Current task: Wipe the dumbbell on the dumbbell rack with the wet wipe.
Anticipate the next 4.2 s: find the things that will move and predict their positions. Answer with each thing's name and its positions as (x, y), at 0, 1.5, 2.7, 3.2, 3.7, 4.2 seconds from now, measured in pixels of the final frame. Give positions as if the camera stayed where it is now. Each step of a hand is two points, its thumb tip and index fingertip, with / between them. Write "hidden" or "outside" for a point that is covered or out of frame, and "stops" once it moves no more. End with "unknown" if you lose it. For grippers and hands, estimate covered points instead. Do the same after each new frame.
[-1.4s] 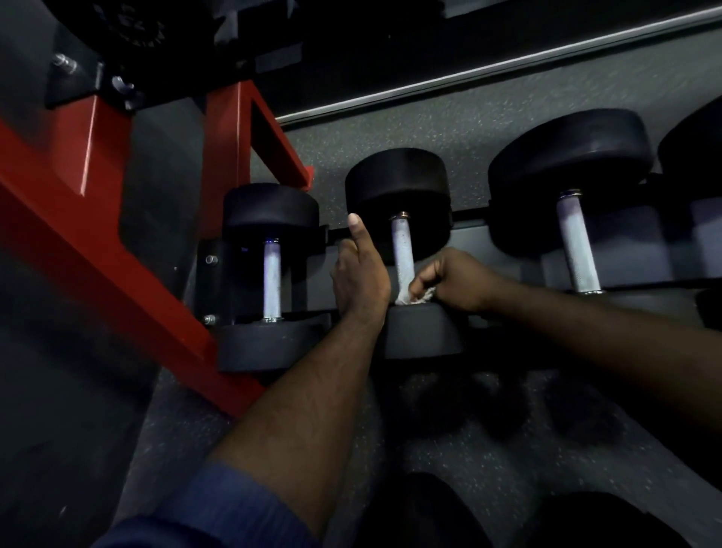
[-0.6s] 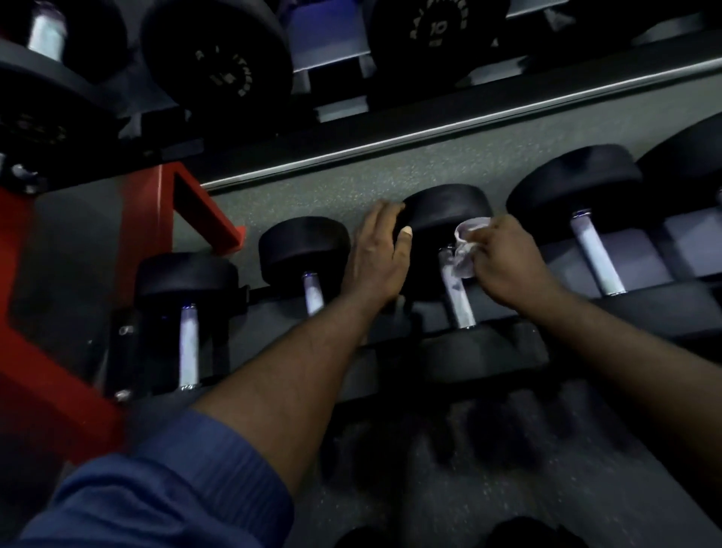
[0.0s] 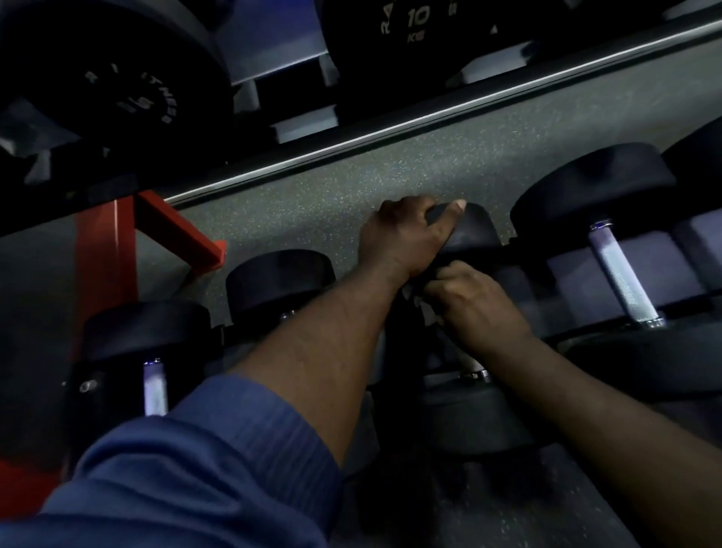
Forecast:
white wet wipe: (428, 310) (445, 299) (441, 335) (448, 340) (465, 320) (440, 334)
right hand: (437, 310)/(433, 309) (455, 286)/(462, 292) (443, 338)/(441, 343) (452, 343)/(450, 352) (459, 322)/(466, 314) (437, 328)/(451, 337)

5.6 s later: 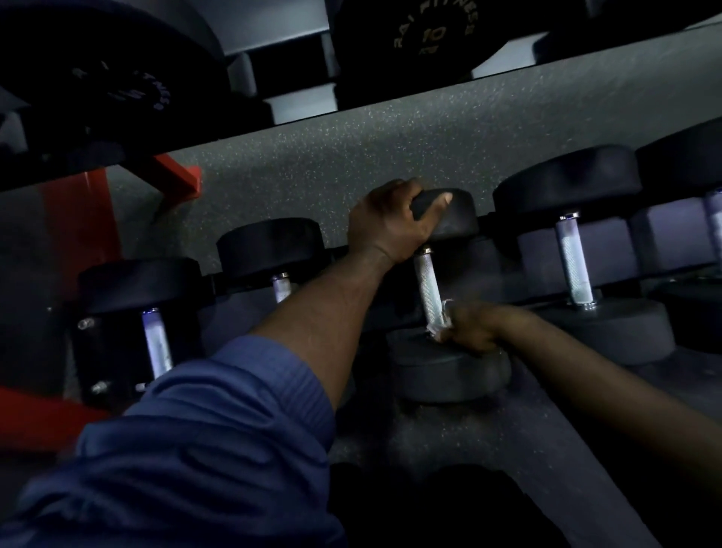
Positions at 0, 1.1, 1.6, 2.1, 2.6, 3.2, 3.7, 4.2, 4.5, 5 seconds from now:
white wet wipe: (441, 323) (410, 335) (408, 336) (406, 336) (445, 278) (455, 278) (452, 280) (454, 270) (445, 260) (441, 257)
right hand: (430, 334)/(444, 329) (434, 332)/(448, 331) (426, 333)/(401, 306) (428, 340)/(423, 342) (448, 295)/(436, 284) (453, 274)/(457, 268) (437, 283)/(443, 270) (451, 273)/(457, 260) (431, 262)/(436, 261) (439, 262)/(444, 283)

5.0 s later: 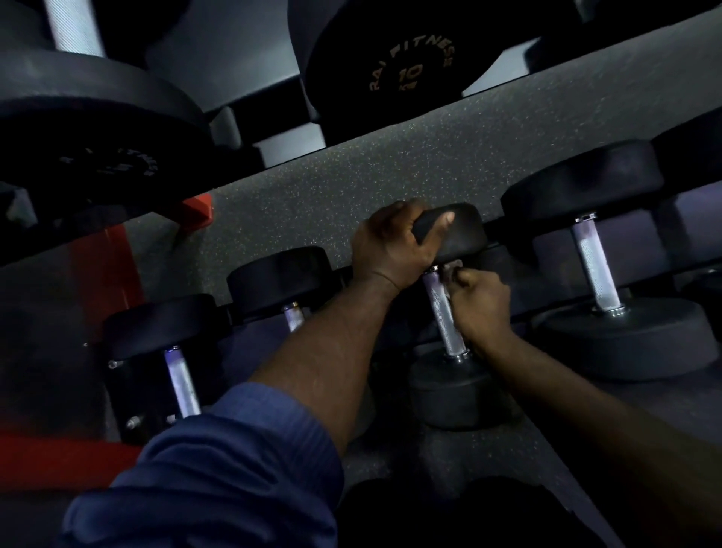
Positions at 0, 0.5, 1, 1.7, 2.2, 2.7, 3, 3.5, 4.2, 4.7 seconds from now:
white wet wipe: (451, 272) (427, 301) hidden hidden (449, 344) (446, 278) (440, 277) (493, 272) (666, 234) (605, 217)
left hand: (442, 211)/(422, 212) (445, 213)/(423, 216) (445, 214)/(423, 216) (445, 212)/(420, 218) (445, 211)/(426, 210) (442, 209)/(425, 214) (443, 212)/(421, 220) (450, 215)/(432, 213) (685, 156)/(667, 145) (682, 143)/(674, 131)
right hand: (450, 277)/(456, 299) (443, 315)/(426, 306) (446, 315)/(452, 317) (431, 342)/(432, 337) (478, 344)/(467, 353) (442, 277)/(444, 280) (438, 281)/(427, 278) (505, 296)/(490, 266) (654, 243)/(654, 233) (615, 223)/(604, 233)

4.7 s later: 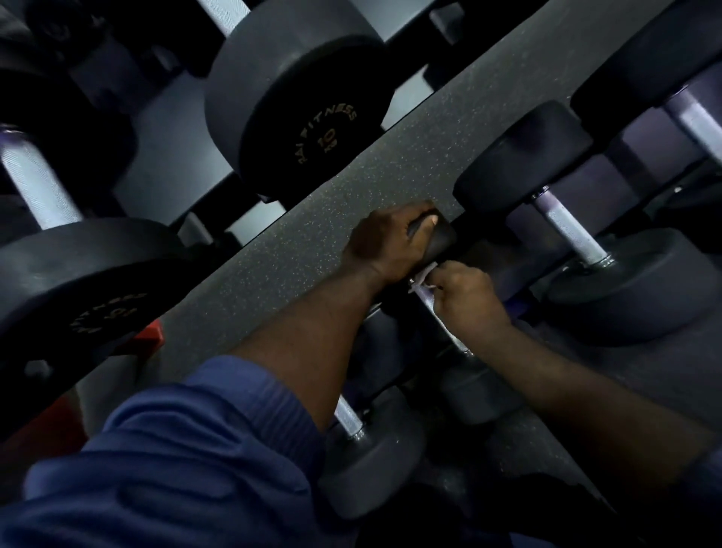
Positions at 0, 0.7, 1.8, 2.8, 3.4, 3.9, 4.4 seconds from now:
white wet wipe: (423, 278) (434, 281) (409, 302) (457, 356) (453, 338) (470, 329) (470, 330)
right hand: (429, 283)/(430, 290) (435, 275)/(433, 281) (426, 302)/(429, 306) (483, 350)/(469, 351) (441, 357)/(466, 321) (482, 332)/(468, 323) (486, 327)/(477, 327)

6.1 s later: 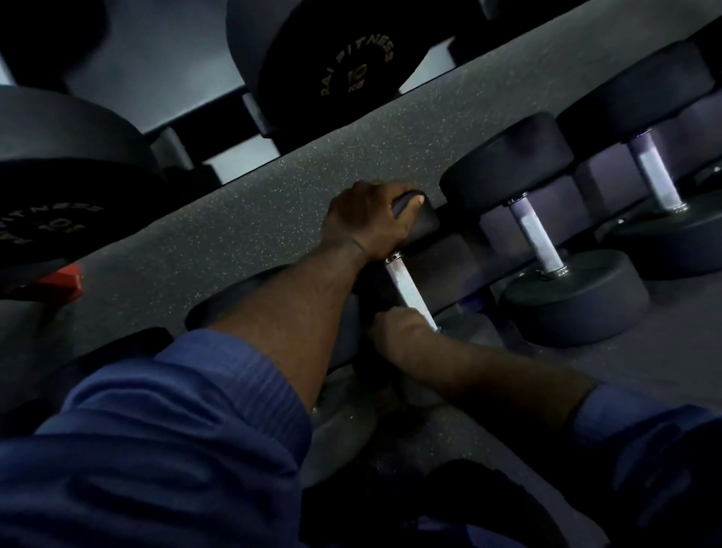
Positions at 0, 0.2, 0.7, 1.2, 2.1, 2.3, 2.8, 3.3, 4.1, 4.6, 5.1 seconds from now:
white wet wipe: hidden (403, 346) (432, 313) (409, 282) (385, 273) (397, 277) (430, 287) (428, 283) (444, 279) (561, 211) (535, 191)
left hand: (422, 193)/(418, 181) (423, 194)/(419, 180) (423, 195)/(418, 181) (421, 193)/(417, 180) (422, 192)/(415, 179) (421, 191)/(415, 178) (425, 192)/(418, 178) (421, 193)/(414, 179) (424, 193)/(412, 192) (570, 119)/(519, 132) (563, 118)/(515, 127)
right hand: (381, 331)/(385, 331) (411, 341)/(403, 346) (444, 311)/(434, 317) (417, 289)/(402, 287) (405, 313)/(415, 310) (420, 333)/(424, 332) (426, 299)/(424, 282) (426, 289)/(435, 286) (444, 279)/(438, 286) (551, 214)/(566, 209) (529, 199)/(533, 199)

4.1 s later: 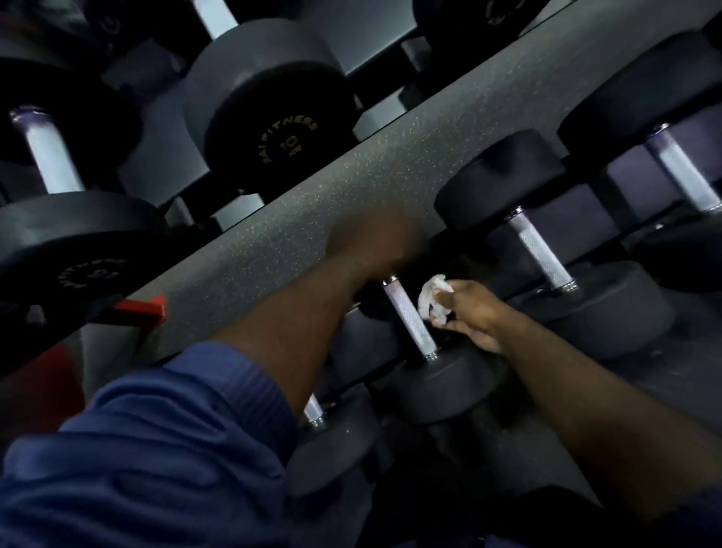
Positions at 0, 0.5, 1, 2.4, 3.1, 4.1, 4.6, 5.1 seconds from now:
white wet wipe: (434, 299) (547, 226) (527, 206) hidden hidden hidden (548, 216) (534, 236)
left hand: (404, 221)/(396, 220) (546, 135)/(505, 151) stops
right hand: (436, 299)/(427, 306) (537, 230)/(551, 224) (518, 216)/(528, 214) (485, 237)/(491, 228) (486, 251)/(491, 242) (486, 246)/(497, 240) (533, 216)/(531, 221) (537, 237)/(537, 239)

